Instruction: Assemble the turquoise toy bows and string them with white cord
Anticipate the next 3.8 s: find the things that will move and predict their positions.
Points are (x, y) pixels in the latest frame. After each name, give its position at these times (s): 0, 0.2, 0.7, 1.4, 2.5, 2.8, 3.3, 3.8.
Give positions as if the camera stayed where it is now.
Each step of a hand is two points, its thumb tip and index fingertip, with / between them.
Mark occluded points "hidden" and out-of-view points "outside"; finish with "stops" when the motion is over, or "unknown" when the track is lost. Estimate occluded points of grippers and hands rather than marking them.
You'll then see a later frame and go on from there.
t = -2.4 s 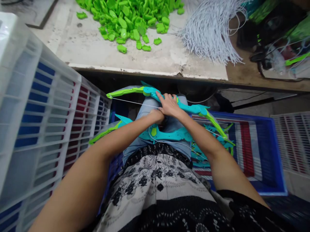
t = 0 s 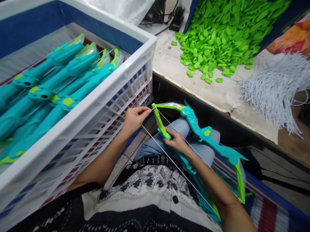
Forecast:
turquoise toy bow with green tips: (187, 166) (187, 166) (186, 170) (190, 172) (194, 168) (186, 165) (189, 172) (188, 172)
white cord: (174, 164) (175, 163) (172, 162) (180, 154) (186, 161) (188, 165) (184, 162) (168, 154)
left hand: (152, 111)/(152, 112) (153, 109)/(152, 110) (154, 112)/(153, 106) (156, 108)/(153, 107) (163, 101)/(158, 103) (161, 98)/(157, 102) (162, 103)/(160, 104) (161, 108)/(161, 110)
right hand: (165, 140)/(162, 127) (165, 140)/(161, 128) (162, 121)/(159, 115) (163, 98)/(162, 100) (162, 101)/(157, 100) (161, 102)/(155, 97) (163, 103)/(160, 104) (164, 104)/(162, 107)

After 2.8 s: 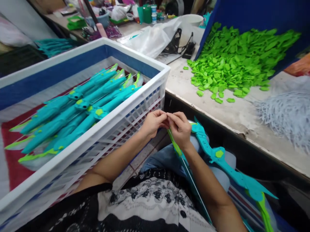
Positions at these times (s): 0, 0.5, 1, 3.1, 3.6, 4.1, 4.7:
turquoise toy bow with green tips: (219, 155) (219, 155) (219, 155) (192, 113) (102, 94) (49, 83) (57, 86)
turquoise toy bow with green tips: (192, 184) (195, 193) (196, 195) (201, 101) (109, 93) (67, 89) (72, 92)
white cord: hidden hidden hidden (205, 50) (94, 65) (53, 71) (64, 79)
white cord: (194, 184) (190, 180) (175, 170) hidden hidden hidden hidden
left hand: (171, 115)/(168, 117) (172, 119)/(170, 120) (171, 123)/(170, 125) (167, 102)/(176, 85) unknown
right hand: (171, 118)/(166, 113) (173, 119)/(170, 119) (174, 120)/(172, 122) unknown

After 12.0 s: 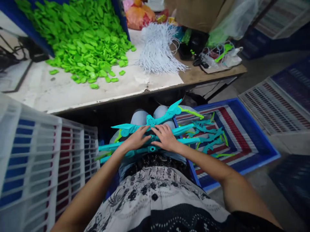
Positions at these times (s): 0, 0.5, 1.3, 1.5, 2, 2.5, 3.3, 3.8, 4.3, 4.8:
turquoise toy bow with green tips: (151, 122) (147, 113) (144, 117) (146, 117) (147, 117) (146, 118) (145, 117) (146, 116) stops
small green plastic cap: hidden hidden (128, 74) (137, 78) (141, 82) (146, 117) (146, 117) hidden hidden hidden
small green plastic cap: hidden hidden hidden hidden hidden hidden (112, 79) (116, 77) (134, 83) (148, 115)
left hand: (148, 132)/(149, 124) (151, 113)/(145, 107) (145, 115)/(142, 108) (148, 115)/(144, 109) (147, 113)/(147, 114) (145, 109)/(148, 114) (143, 114)/(143, 109) (145, 120)/(147, 111) (145, 114)/(146, 114) (147, 112)/(149, 114)
right hand: (151, 144)/(151, 131) (150, 144)/(153, 137) (127, 74)/(125, 72) (136, 79)/(140, 81) (139, 82)/(140, 81) (147, 120)/(145, 119) (143, 109)/(140, 105) (118, 78)/(114, 76) (136, 83)/(132, 82) (149, 118)/(147, 115)

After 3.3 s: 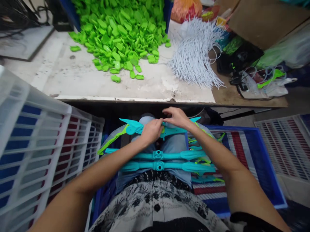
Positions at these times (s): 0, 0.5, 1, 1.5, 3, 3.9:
turquoise toy bow with green tips: (162, 130) (163, 128) (165, 128) (165, 129) (165, 128) (158, 123)
small green plastic cap: (140, 77) (144, 75) (161, 88) (167, 129) (165, 133) hidden
left hand: (161, 125)/(161, 118) (161, 133)/(165, 122) (164, 126)/(163, 125) (166, 124)/(165, 125) (168, 130)/(164, 126) (153, 129)/(164, 125)
right hand: (162, 120)/(160, 113) (146, 76)/(141, 72) (163, 88)/(159, 85) (167, 133)/(165, 128) (162, 136)/(163, 119) (210, 103)/(210, 102)

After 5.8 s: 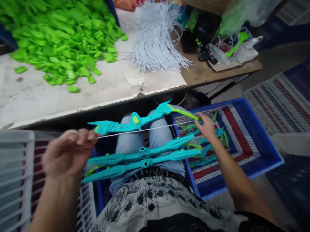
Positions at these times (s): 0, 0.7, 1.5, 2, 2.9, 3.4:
turquoise toy bow with green tips: (136, 121) (140, 123) (139, 124) (139, 124) (121, 138) (121, 141)
white cord: (148, 130) (137, 147) (118, 142) (118, 142) (111, 145) (110, 141)
right hand: (196, 120)/(198, 112) (124, 131)/(115, 123) (130, 127)/(125, 121) (130, 127)/(124, 122) (82, 123)/(78, 116) (52, 112)/(61, 113)

